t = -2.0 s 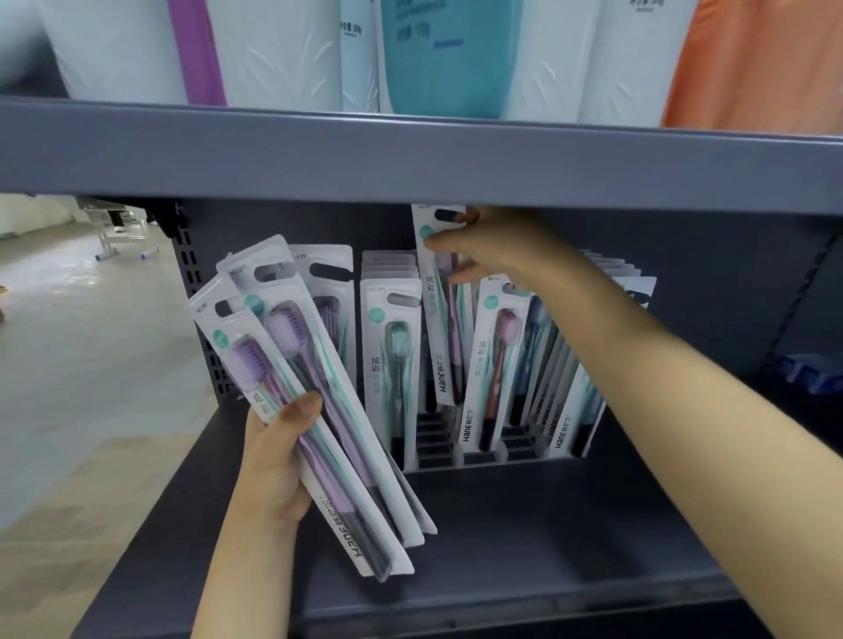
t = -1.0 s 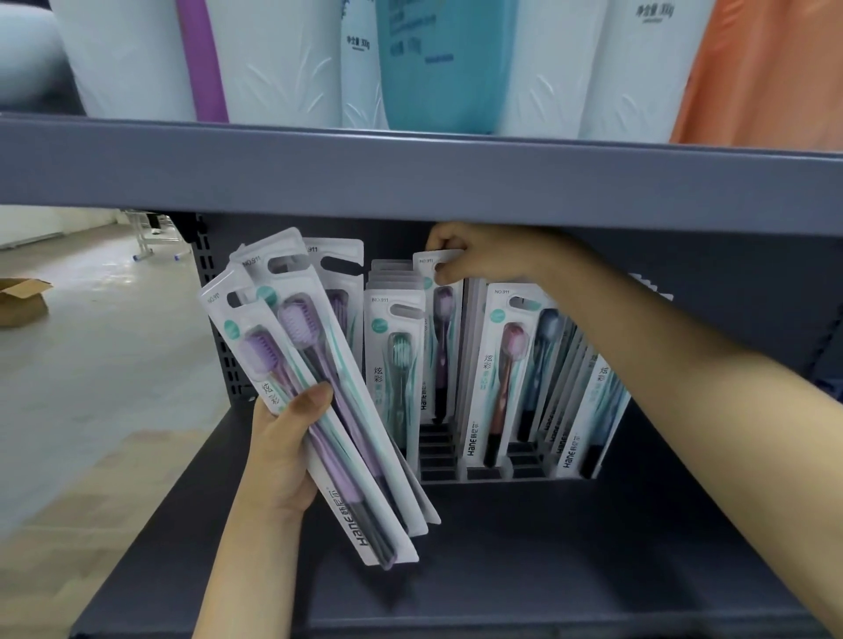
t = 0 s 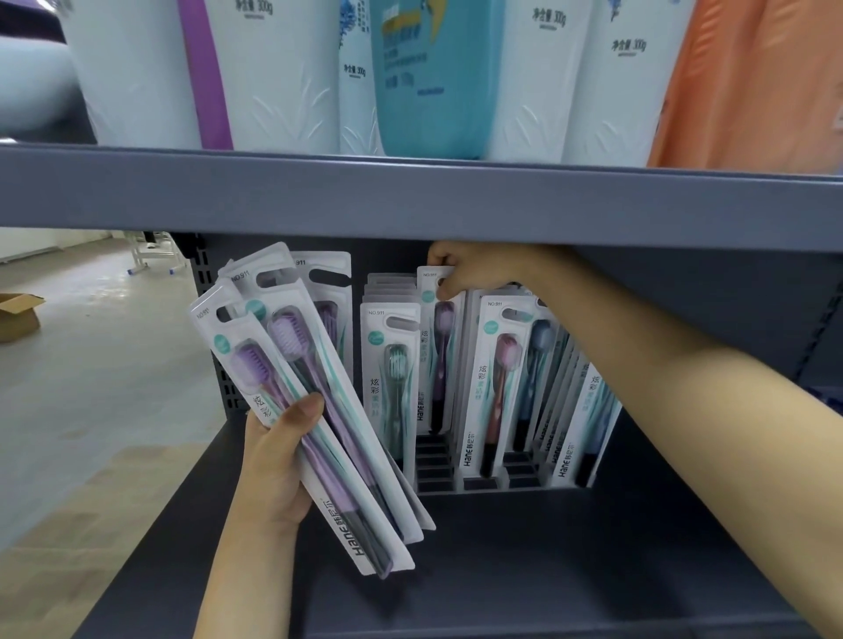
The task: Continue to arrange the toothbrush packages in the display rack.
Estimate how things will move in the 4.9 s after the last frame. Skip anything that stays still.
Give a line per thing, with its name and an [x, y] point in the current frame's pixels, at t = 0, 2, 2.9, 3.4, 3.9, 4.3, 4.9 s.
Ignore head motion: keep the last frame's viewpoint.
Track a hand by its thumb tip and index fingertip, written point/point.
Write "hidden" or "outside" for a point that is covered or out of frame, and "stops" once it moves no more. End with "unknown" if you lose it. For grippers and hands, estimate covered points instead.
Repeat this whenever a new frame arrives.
purple toothbrush package: [440, 350] [443, 360] [460, 331] [455, 339] [446, 356] [448, 353] [453, 356]
bunch of toothbrush packages: [314, 411] [369, 441] [405, 387] [420, 369] [410, 372] [394, 370] [402, 373]
left hand: [323, 417]/[322, 361] [380, 447]/[386, 402] [443, 386]/[435, 346] [471, 358]/[433, 320] [452, 365]/[422, 324] [436, 363]/[405, 325] [440, 364]/[423, 313]
right hand: [434, 299]/[435, 280] [410, 252]/[395, 273] [460, 274]/[461, 273] [445, 287]/[442, 295] [439, 310]/[453, 300] [438, 293]/[458, 287] [444, 306]/[456, 293]

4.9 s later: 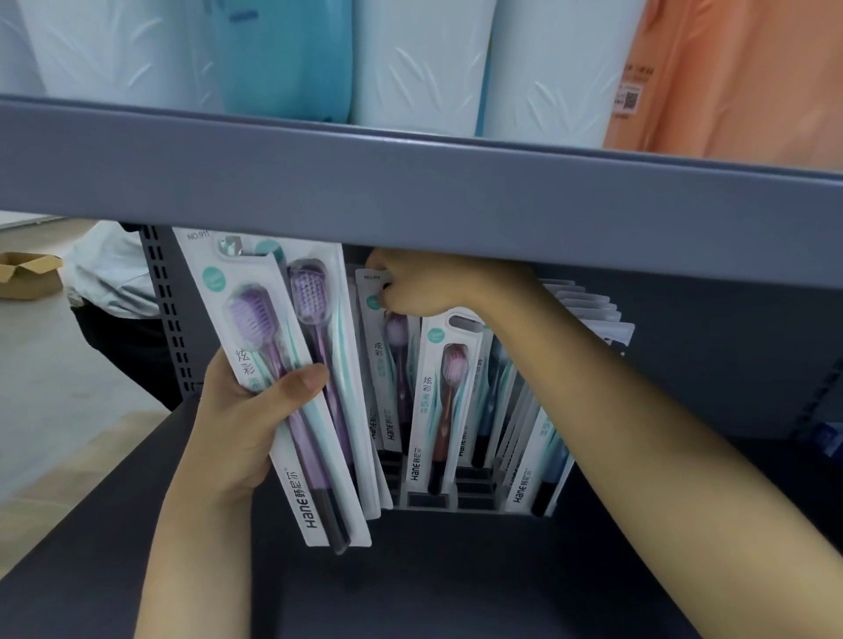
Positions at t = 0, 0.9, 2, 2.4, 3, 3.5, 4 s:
bunch of toothbrush packages: [287, 387] [273, 387] [277, 388] [261, 386] [247, 382] [245, 385] [258, 386]
left hand: [337, 380]/[327, 316] [325, 385]/[318, 316] [317, 390]/[319, 329] [312, 396]/[310, 325] [278, 389]/[298, 327] [280, 388]/[291, 333] [292, 387]/[305, 335]
right hand: [392, 305]/[399, 291] [375, 297]/[393, 291] [390, 295]/[409, 290] [388, 297]/[406, 289] [383, 311]/[396, 310] [381, 303]/[384, 297] [386, 293]/[402, 287]

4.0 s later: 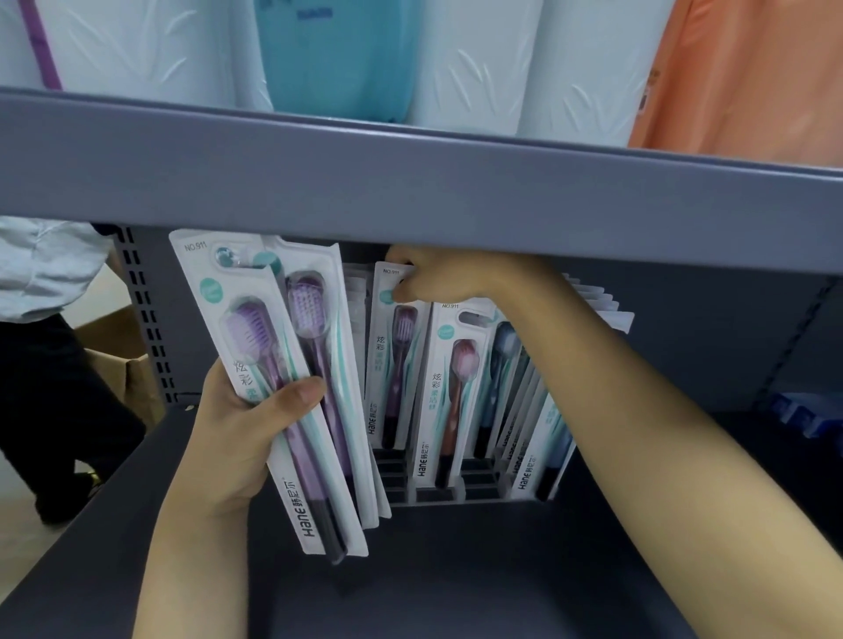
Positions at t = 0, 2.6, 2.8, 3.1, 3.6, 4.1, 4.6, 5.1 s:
purple toothbrush package: hidden [506, 393] [517, 382] [536, 390] [540, 392] [561, 387] [567, 393] [572, 397]
bunch of toothbrush packages: [285, 393] [454, 411] [467, 400] [478, 401] [464, 397] [456, 391] [466, 385] [454, 396]
left hand: [319, 392]/[329, 338] [506, 413]/[473, 353] [517, 397]/[481, 336] [537, 391]/[493, 333] [515, 385]/[479, 326] [502, 372]/[473, 325] [516, 361]/[475, 306] [491, 374]/[475, 324]
right hand: [391, 291]/[409, 286] [524, 238]/[486, 262] [537, 245]/[495, 269] [528, 281]/[506, 254] [546, 266]/[536, 264] [579, 285]/[599, 297] unknown

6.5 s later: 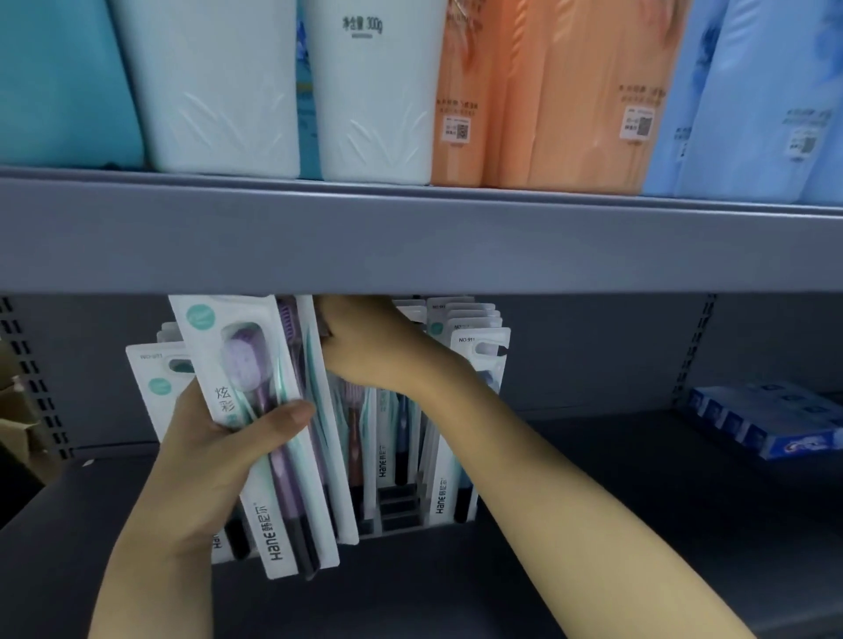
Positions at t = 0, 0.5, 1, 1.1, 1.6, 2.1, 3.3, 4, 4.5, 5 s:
purple toothbrush package: hidden hidden hidden hidden [300, 426] [286, 423] [274, 436] [274, 436] hidden hidden
purple toothbrush package: hidden hidden hidden hidden [276, 426] [247, 424] [228, 433] [212, 408] [263, 420] [266, 432]
bunch of toothbrush packages: [263, 427] [250, 426] [239, 418] [240, 419] [201, 435] [172, 438] [144, 449] [102, 440] [88, 442] [106, 435]
left hand: [328, 425]/[319, 361] [296, 414]/[288, 346] [287, 403]/[272, 346] [287, 402]/[269, 350] [259, 419]/[244, 335] [228, 410]/[204, 344] [211, 428]/[193, 367] [182, 412]/[154, 370] [170, 409]/[147, 371] [179, 414]/[172, 367]
right hand: [325, 331]/[327, 342] [310, 323]/[310, 326] [286, 314]/[303, 324] [267, 313]/[284, 318] [282, 319]/[294, 321] [275, 320]/[290, 328] [201, 260]/[196, 239] [207, 302]/[215, 306] [245, 333]/[262, 330] [255, 353]/[275, 353]

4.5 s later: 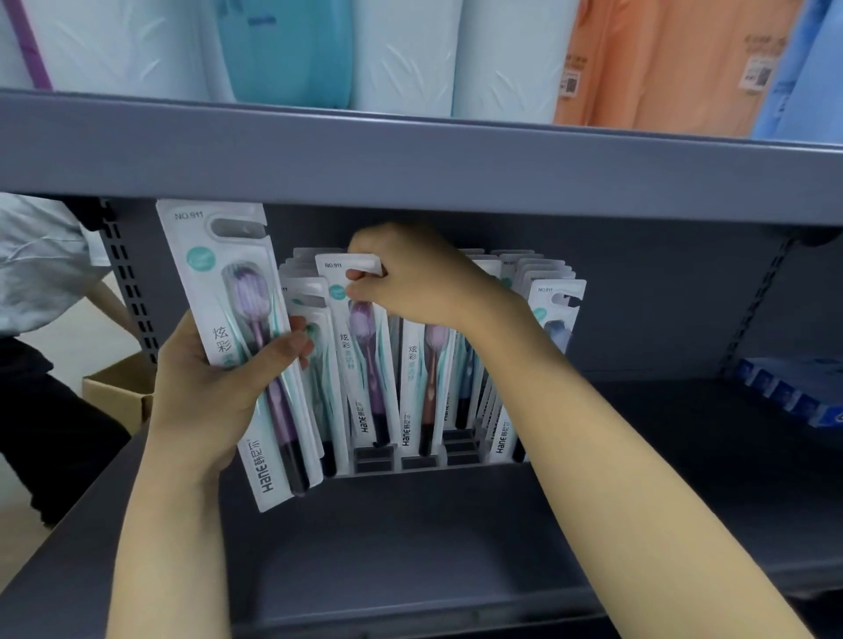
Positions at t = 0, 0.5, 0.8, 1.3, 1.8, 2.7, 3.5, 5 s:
purple toothbrush package: [365, 353] [365, 364] [364, 365] [374, 367] [375, 378] hidden hidden hidden
bunch of toothbrush packages: [244, 356] [260, 350] [265, 355] [272, 362] [299, 373] hidden hidden hidden
purple toothbrush package: hidden hidden hidden hidden hidden [274, 370] [326, 391] [372, 373]
green toothbrush package: hidden hidden hidden hidden hidden [357, 367] [358, 425] [281, 369]
left hand: [302, 335]/[284, 301] [317, 336]/[303, 299] [321, 341]/[310, 302] [321, 359]/[316, 321] [350, 374]/[357, 339] [317, 389]/[333, 352] [379, 382]/[374, 394] [316, 346]/[300, 378]
right hand: [353, 275]/[364, 274] [360, 294]/[373, 296] [361, 291]/[357, 280] [368, 263]/[375, 257] [348, 218]/[339, 230] [351, 255]/[342, 252] [303, 305]/[330, 260] [366, 297]/[375, 299]

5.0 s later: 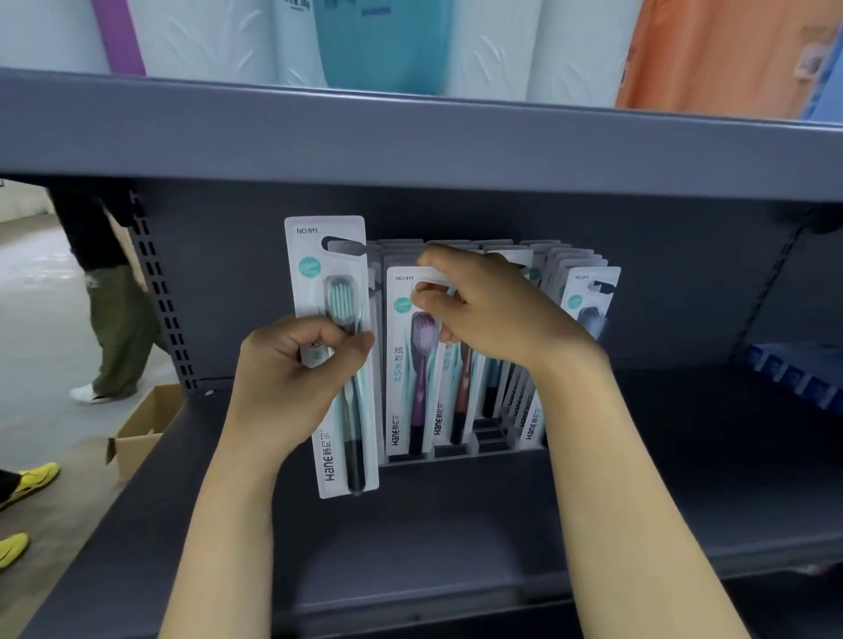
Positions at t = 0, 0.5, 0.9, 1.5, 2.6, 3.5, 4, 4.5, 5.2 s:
purple toothbrush package: [416, 361] [415, 368] [400, 374] [400, 374] [400, 374] [400, 374] [400, 374] [400, 374] hidden
green toothbrush package: [336, 357] [347, 369] [384, 380] [367, 373] [419, 386] [405, 358] [426, 384] [427, 386] [368, 398]
green toothbrush package: [332, 337] [332, 337] [332, 337] [332, 337] [333, 371] [291, 348] [328, 367] [350, 369] [321, 373]
left hand: [368, 335]/[355, 366] [375, 350]/[362, 380] [414, 369]/[395, 399] [382, 363]/[357, 391] [333, 368]/[344, 374] [298, 352]/[315, 340] [337, 372]/[351, 369] [354, 378]/[369, 377] [296, 329]/[299, 327]
right hand: [416, 285]/[421, 288] [412, 294]/[413, 289] [418, 253]/[412, 229] [343, 316]/[361, 258] [391, 298]/[385, 265] [389, 286]/[406, 265] [426, 307]/[433, 269] [422, 313]/[430, 277] [348, 330]/[366, 248]

